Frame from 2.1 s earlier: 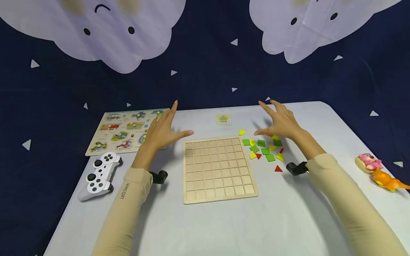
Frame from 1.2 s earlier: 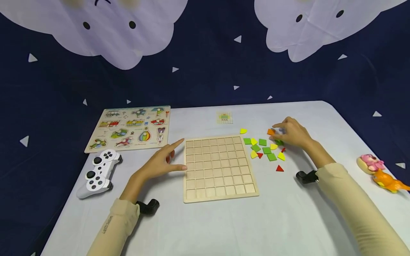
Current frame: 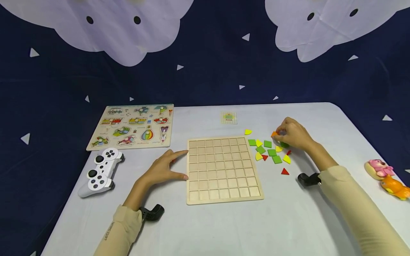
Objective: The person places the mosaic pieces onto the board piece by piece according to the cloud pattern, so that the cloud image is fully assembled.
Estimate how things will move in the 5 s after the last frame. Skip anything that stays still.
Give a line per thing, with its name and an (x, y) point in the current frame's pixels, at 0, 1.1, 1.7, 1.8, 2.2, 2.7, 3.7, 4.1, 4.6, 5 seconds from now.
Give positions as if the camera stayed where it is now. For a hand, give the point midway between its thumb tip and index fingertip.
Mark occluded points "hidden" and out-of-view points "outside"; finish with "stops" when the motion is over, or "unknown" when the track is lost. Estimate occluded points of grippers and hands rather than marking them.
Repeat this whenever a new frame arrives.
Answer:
orange square tile: (275, 134) (236, 144) (226, 147) (224, 147) (220, 149) stops
right hand: (276, 137) (237, 145) (226, 148) (224, 149) (220, 150) (218, 151) (247, 131) (250, 133) (254, 134) (256, 136)

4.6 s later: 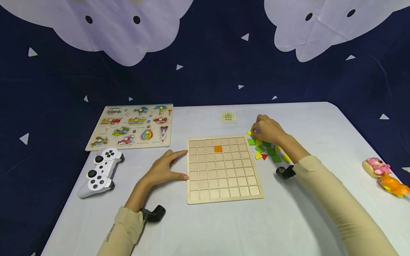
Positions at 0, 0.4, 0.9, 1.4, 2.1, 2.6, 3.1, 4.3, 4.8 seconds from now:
yellow quarter-circle tile: (250, 132) (252, 134) (252, 134) (252, 134) (234, 136) (219, 143) (212, 147) stops
right hand: (254, 134) (256, 135) (255, 134) (256, 136) (237, 139) (222, 146) (215, 149) (214, 145) (246, 138)

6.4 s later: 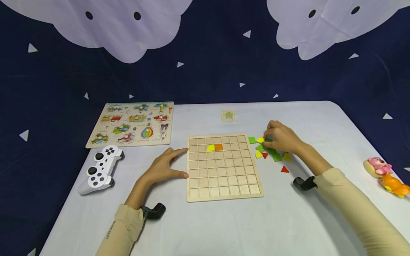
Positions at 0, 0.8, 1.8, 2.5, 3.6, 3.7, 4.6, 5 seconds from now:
yellow quarter-circle tile: (260, 140) (239, 141) (215, 150) (205, 154) (203, 156) stops
right hand: (265, 143) (244, 143) (219, 153) (209, 156) (206, 156) (208, 155) (251, 152) (261, 156)

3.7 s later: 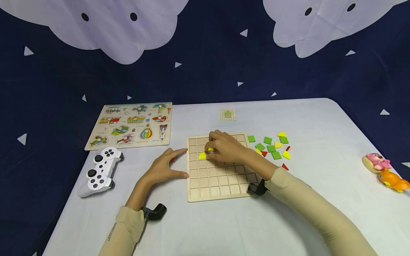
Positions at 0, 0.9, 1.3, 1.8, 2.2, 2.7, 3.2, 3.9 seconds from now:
yellow quarter-circle tile: (259, 151) (257, 151) (257, 151) (257, 151) (257, 151) (256, 151) (239, 154) (216, 162)
right hand: (207, 155) (251, 150) (260, 154) (261, 156) (261, 157) (259, 156) (242, 158) (219, 164)

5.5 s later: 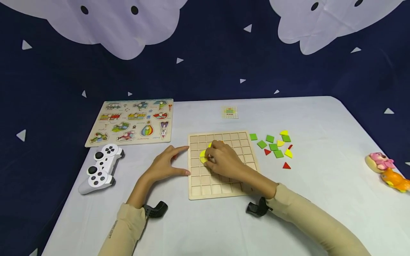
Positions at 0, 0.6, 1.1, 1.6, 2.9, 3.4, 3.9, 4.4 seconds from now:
yellow quarter-circle tile: (284, 132) (284, 132) (284, 132) (284, 132) (282, 130) (283, 131) (277, 127) (252, 137)
right hand: (206, 162) (239, 137) (279, 128) (287, 132) (284, 133) (285, 133) (279, 130) (253, 140)

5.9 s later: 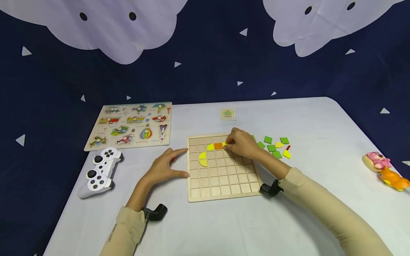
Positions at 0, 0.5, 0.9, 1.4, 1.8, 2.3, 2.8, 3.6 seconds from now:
yellow quarter-circle tile: (287, 154) (287, 154) (287, 154) (286, 154) (286, 153) (285, 152) (286, 152) (275, 150)
right hand: (226, 148) (240, 143) (263, 145) (284, 152) (289, 156) (288, 156) (287, 155) (277, 153)

